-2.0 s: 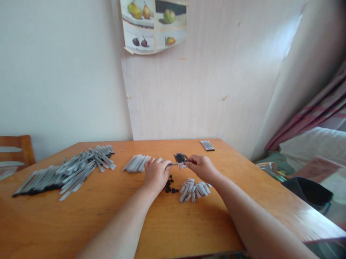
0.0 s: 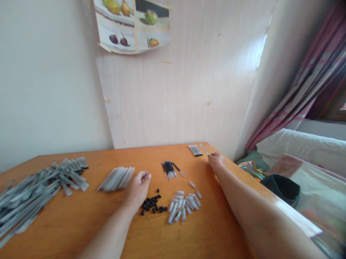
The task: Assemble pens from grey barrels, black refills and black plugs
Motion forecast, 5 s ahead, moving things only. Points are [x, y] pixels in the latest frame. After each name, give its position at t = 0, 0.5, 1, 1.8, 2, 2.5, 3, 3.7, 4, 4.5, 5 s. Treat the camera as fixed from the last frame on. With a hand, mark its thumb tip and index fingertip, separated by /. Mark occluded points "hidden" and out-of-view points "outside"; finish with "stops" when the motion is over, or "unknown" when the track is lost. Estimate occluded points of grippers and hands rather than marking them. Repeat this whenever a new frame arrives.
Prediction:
grey pen with black plug: [205, 150] [198, 149] stops
left hand: [150, 175]/[149, 175] [151, 175]/[149, 175] [151, 176]/[150, 175] [150, 176]/[150, 175] [150, 176]/[149, 175] [151, 176]/[150, 175] [150, 176]/[150, 176] [151, 176]/[151, 176] [152, 177]/[152, 176] [135, 175]/[133, 172] [129, 181]/[123, 178]
right hand: [209, 156]/[209, 157] [202, 154]/[202, 155] [199, 153]/[200, 155] [197, 154]/[198, 157] [200, 154]/[199, 157] [198, 156]/[198, 159] [204, 152]/[203, 154] [206, 157]/[204, 157] [205, 160]/[205, 159] [203, 162]/[202, 161] [202, 162]/[202, 161]

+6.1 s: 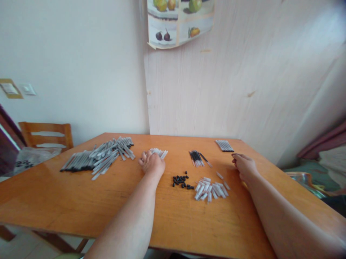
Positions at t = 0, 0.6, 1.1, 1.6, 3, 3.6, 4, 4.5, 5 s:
grey pen barrel: [164, 155] [164, 147] [168, 151] [171, 151] [177, 155] [179, 157] [181, 159] [185, 163] [186, 164]
black pen refill: hidden hidden [203, 157] [205, 158] [206, 154] [199, 156] [197, 158] [196, 161] hidden
left hand: [160, 159]/[158, 158] [163, 153]/[162, 150] [170, 152]/[169, 149] [172, 153]/[174, 148] [179, 156]/[181, 153] [181, 159]/[184, 156] [183, 161]/[186, 158] [188, 165]/[192, 162] [189, 165]/[193, 162]
right hand: [233, 156]/[232, 157] [232, 155]/[231, 156] [215, 161]/[215, 163] [212, 166]/[213, 167] [218, 153]/[218, 152] [215, 155]/[217, 154] [214, 155]/[215, 154] [211, 155]/[212, 157] [210, 154]/[209, 156]

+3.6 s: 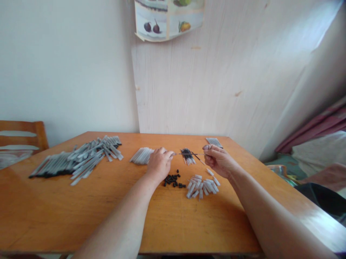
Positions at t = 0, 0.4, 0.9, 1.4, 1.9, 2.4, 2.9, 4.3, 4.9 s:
grey pen barrel: [170, 156] [172, 158] [176, 162] [177, 163] [177, 161] [176, 159] [175, 157] [178, 161] [179, 162]
left hand: [172, 158]/[175, 155] [174, 159]/[178, 157] [179, 164]/[183, 161] [181, 163]/[184, 161] [179, 162]/[183, 158] [178, 161]/[181, 157] [176, 158]/[179, 155] [181, 162]/[184, 159] [182, 163]/[186, 160]
right hand: [206, 152]/[207, 152] [205, 152]/[206, 152] [202, 153]/[203, 155] [201, 151]/[200, 154] [200, 164]/[200, 164] [210, 169]/[208, 169] [188, 171]/[182, 171] [191, 158]/[191, 157] [189, 160]/[190, 158]

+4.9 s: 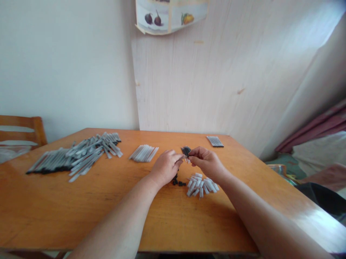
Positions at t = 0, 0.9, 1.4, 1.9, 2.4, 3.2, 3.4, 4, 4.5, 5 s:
grey pen barrel: [179, 160] [179, 161] [180, 161] [180, 162] [181, 162] [175, 153] [173, 146] [165, 170] outside hidden
small black plug: [188, 157] [187, 158] [187, 158] [187, 158] [188, 158] [181, 147] [174, 138] [161, 149] outside hidden
left hand: [183, 161]/[186, 158] [183, 162]/[186, 158] [183, 163]/[187, 159] [184, 162]/[187, 159] [184, 163]/[187, 161] [181, 155]/[183, 153] [177, 149]/[178, 145] [171, 166]/[174, 159] outside unknown
right hand: [190, 158]/[191, 156] [190, 159]/[190, 157] [189, 160]/[189, 158] [190, 160]/[189, 159] [190, 161]/[190, 162] [197, 150]/[196, 152] [199, 146]/[198, 151] [172, 193]/[167, 194] outside unknown

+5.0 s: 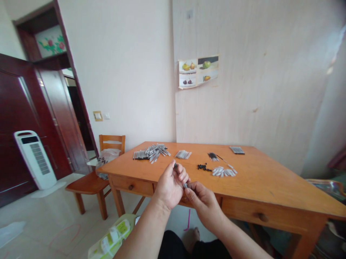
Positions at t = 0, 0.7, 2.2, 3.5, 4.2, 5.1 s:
grey pen barrel: [181, 178] [177, 177] [179, 180] [181, 186] [193, 186] [194, 186]
small black plug: [176, 165] [172, 165] [173, 167] [184, 167] [200, 182] [203, 183]
left hand: [176, 161]/[180, 171] [171, 164]/[173, 165] [173, 165]/[176, 167] [185, 174]/[188, 171] [200, 186]/[204, 181] [204, 187]/[208, 184]
right hand: [188, 190]/[187, 195] [185, 191]/[185, 196] [187, 193]/[188, 201] [198, 183]/[196, 188] [204, 179]/[203, 182] [208, 182]/[204, 181]

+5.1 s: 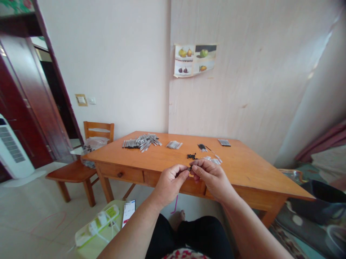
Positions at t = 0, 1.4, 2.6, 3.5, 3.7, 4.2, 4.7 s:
grey pen barrel: [182, 171] [183, 174] [185, 173] [184, 173] [184, 172] [188, 173] [189, 173]
small black plug: [191, 168] hidden [193, 169] [191, 171] [190, 169] [193, 168] [196, 163]
left hand: [191, 172]/[195, 169] [192, 174]/[194, 177] [191, 174]/[193, 178] [191, 173]/[192, 178] [191, 172]/[192, 176] [191, 175]/[190, 178] [189, 173]/[191, 181]
right hand: [195, 167]/[192, 167] [193, 170]/[198, 177] [196, 166]/[196, 174] [194, 169]/[194, 173] [193, 167]/[195, 172] [195, 164]/[198, 171] [197, 162]/[200, 170]

